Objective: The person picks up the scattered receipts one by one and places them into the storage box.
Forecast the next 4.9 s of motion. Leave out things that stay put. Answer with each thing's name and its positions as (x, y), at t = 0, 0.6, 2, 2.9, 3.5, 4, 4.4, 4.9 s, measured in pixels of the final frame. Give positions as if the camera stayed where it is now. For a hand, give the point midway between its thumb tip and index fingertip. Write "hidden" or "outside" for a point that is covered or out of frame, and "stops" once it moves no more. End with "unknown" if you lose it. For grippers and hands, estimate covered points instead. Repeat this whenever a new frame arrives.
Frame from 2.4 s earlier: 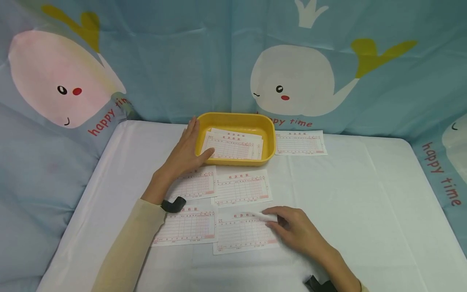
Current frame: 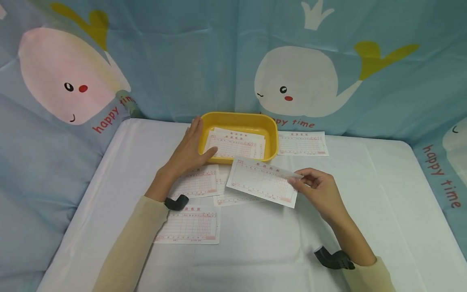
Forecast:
white receipt with red print: (263, 182) (263, 156) (251, 140) (238, 143) stops
right hand: (288, 180) (286, 155) (266, 131) (253, 116) (256, 131) (258, 159) (256, 178) (253, 185)

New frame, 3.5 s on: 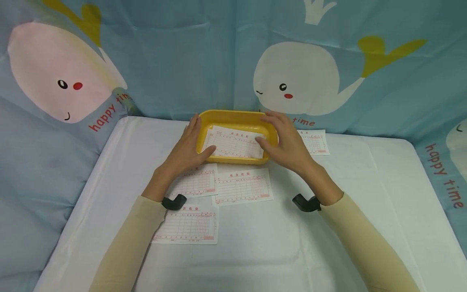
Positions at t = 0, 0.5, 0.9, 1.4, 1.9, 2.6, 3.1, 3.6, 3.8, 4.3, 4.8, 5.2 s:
white receipt with red print: (242, 186) (242, 186) (242, 186) (242, 186) (243, 189) (242, 190) (240, 192) (243, 191) (249, 184) (251, 180) (255, 158) (251, 143)
right hand: (255, 130) (257, 159) (255, 178) (252, 185) (252, 185) (253, 183) (256, 187) (263, 182) (267, 176) (273, 172) (278, 155) (272, 139)

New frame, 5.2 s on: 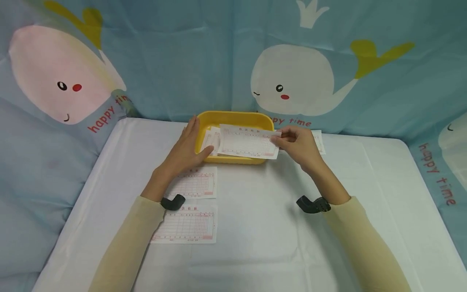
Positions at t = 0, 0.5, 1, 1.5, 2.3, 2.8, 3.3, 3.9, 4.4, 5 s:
white receipt with red print: (249, 142) (244, 137) (235, 143) stops
white receipt with red print: (185, 224) (185, 224) (185, 224) (185, 224) (185, 224) (185, 224) (185, 224) (183, 224) (178, 237) (187, 229)
right hand: (269, 139) (258, 130) (252, 121) (224, 137) (204, 200) (192, 224) (195, 224) (193, 224) (191, 226) (201, 218)

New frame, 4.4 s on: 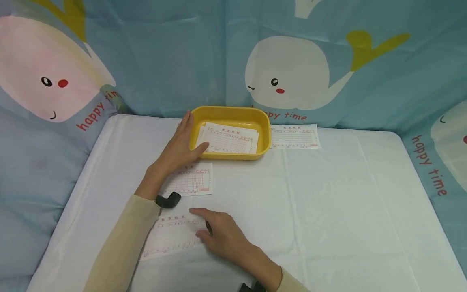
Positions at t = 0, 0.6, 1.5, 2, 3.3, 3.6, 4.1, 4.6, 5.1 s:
white receipt with red print: (174, 235) (183, 227) (201, 212) (232, 178) (237, 129) (240, 130) (230, 137) (230, 142) (230, 142)
right hand: (187, 223) (197, 216) (221, 203) (250, 174) (256, 122) (257, 122) (245, 129) (245, 123) (244, 135)

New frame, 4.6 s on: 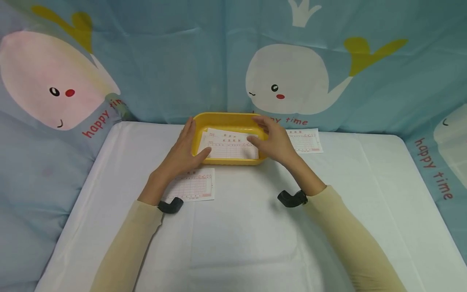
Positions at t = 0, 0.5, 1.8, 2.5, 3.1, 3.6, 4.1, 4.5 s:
white receipt with red print: (190, 185) (190, 185) (190, 185) (189, 186) (196, 191) (206, 190) (212, 187) (223, 181)
right hand: (246, 128) (245, 140) (195, 184) (196, 183) (207, 185) (225, 188) (229, 185) (238, 178)

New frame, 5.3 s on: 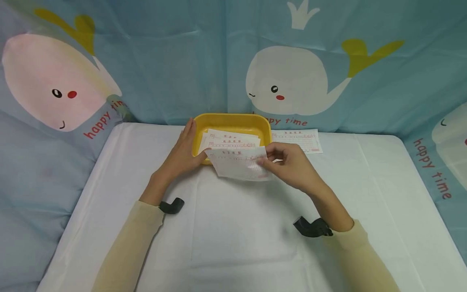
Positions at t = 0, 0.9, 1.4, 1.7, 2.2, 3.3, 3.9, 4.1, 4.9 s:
white receipt with red print: (238, 164) (232, 134) (230, 135) (229, 134) (230, 141) stops
right hand: (254, 161) (242, 128) (243, 120) (241, 118) (247, 116) (304, 138) stops

